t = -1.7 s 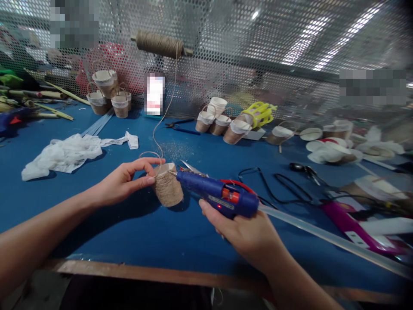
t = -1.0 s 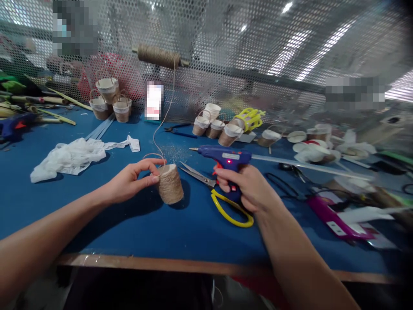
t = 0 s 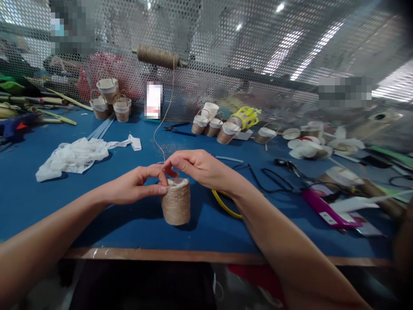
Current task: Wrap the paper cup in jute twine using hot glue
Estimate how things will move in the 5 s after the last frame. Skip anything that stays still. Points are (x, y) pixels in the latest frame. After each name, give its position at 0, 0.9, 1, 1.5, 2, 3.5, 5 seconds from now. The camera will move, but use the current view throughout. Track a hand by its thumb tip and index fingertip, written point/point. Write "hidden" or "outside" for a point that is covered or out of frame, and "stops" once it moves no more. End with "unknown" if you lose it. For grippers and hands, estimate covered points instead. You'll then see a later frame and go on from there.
twine-wrapped paper cup: (176, 201) (172, 202) (173, 203) (173, 206) (174, 207) (170, 207) (171, 202)
jute twine strand: (155, 138) (164, 144) stops
left hand: (168, 189)/(164, 193) (167, 186)/(164, 191) (166, 186)/(165, 191) (168, 188)/(164, 194) (166, 192)/(169, 190) (174, 195)/(172, 195) (177, 190)/(170, 194)
right hand: (171, 159)/(165, 172) (189, 183)/(191, 189) (188, 185)/(190, 186) (190, 184)/(181, 185) (189, 188)/(185, 193) (184, 193)/(181, 199) (188, 193)/(180, 184)

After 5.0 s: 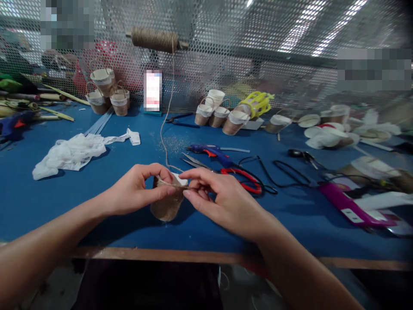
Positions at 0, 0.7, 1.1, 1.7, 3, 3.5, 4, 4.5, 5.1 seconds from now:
twine-wrapped paper cup: (168, 201) (170, 199) (171, 200) (170, 203) (168, 201) (170, 200) (174, 176) stops
blue hot glue gun: (212, 152) (212, 152) (212, 152) (212, 152) hidden (211, 152) (234, 151) (218, 180) (219, 181)
jute twine strand: (161, 138) (165, 136) (164, 138) (167, 140) (147, 139) (150, 139) (151, 133) stops
left hand: (174, 187)/(167, 192) (172, 187)/(166, 191) (179, 193)/(174, 193) (175, 186)/(167, 193) (168, 185)/(163, 189) (168, 182)/(161, 190) (163, 170)/(160, 174) stops
right hand: (187, 190)/(179, 181) (187, 189)/(183, 191) (184, 191)/(181, 196) (184, 187)/(181, 190) (174, 141)/(167, 140) (210, 154)/(212, 153) (214, 163)/(213, 165) (202, 185)/(207, 188) (203, 185)/(207, 192)

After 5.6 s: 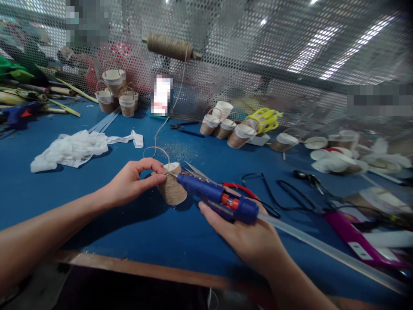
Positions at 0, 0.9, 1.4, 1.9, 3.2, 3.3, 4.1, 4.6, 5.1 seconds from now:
blue hot glue gun: (219, 197) (221, 198) (226, 193) (227, 192) (228, 191) (229, 191) (220, 200) (227, 193) (224, 183)
right hand: (206, 199)/(212, 210) (209, 203)/(206, 209) (213, 195)/(212, 204) (211, 195)/(207, 198) unknown

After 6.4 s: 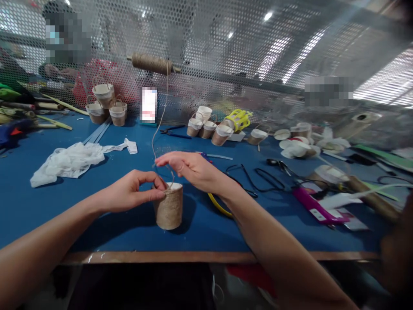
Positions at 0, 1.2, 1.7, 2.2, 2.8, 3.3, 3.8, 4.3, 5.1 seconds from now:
jute twine strand: (153, 142) (165, 151) stops
left hand: (165, 192)/(162, 196) (164, 191)/(163, 197) (164, 190)/(162, 195) (163, 189)/(162, 194) (163, 192)/(161, 198) (163, 193)/(161, 199) (167, 196)/(165, 194) (173, 200)/(167, 199) (171, 194)/(167, 197)
right hand: (171, 156)/(162, 162) (183, 187)/(187, 193) (184, 189)/(188, 195) (186, 188)/(188, 194) (184, 187)/(186, 194) (183, 192)/(180, 196) (183, 190)/(183, 198) (180, 194)/(181, 202) (181, 191)/(179, 196)

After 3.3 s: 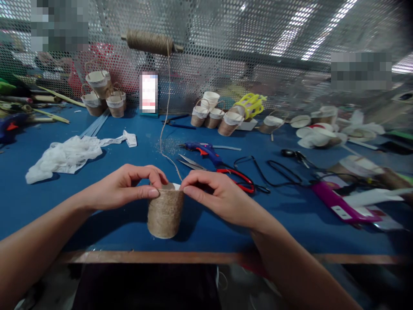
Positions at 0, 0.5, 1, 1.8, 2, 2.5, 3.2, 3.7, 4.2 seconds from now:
twine-wrapped paper cup: (165, 212) (166, 208) (165, 208) (167, 200) (167, 201) (166, 201) (172, 210) (173, 206) (173, 203)
blue hot glue gun: (206, 152) (206, 152) (206, 152) (206, 152) (206, 152) (206, 152) (205, 151) (204, 150) (204, 138)
left hand: (160, 190)/(158, 197) (165, 194)/(163, 191) (171, 198)/(165, 196) (170, 191)/(165, 194) (171, 192)/(165, 192) (168, 191)/(167, 194) (168, 190)/(162, 193) (165, 189)/(161, 193) (159, 184)/(156, 188)
right hand: (183, 188)/(180, 193) (183, 187)/(183, 196) (180, 191)/(181, 200) (181, 187)/(179, 194) (180, 188)/(179, 195) (177, 188)/(175, 195) (171, 162)/(160, 163) (211, 150)/(213, 154) (207, 151)/(209, 145)

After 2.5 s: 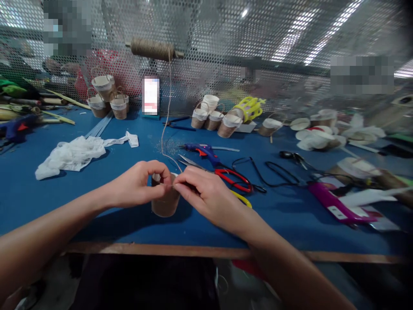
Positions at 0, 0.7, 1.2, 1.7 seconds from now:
twine-wrapped paper cup: (166, 196) (171, 204) (172, 201) (172, 198)
blue hot glue gun: (205, 152) (204, 151) (204, 151) (204, 139)
left hand: (167, 187)/(167, 190) (167, 186)/(162, 188) (165, 185)/(161, 188) (159, 180)/(157, 184)
right hand: (176, 185)/(174, 191) (171, 160)/(160, 162) (210, 150)/(212, 155) (207, 151)/(208, 146)

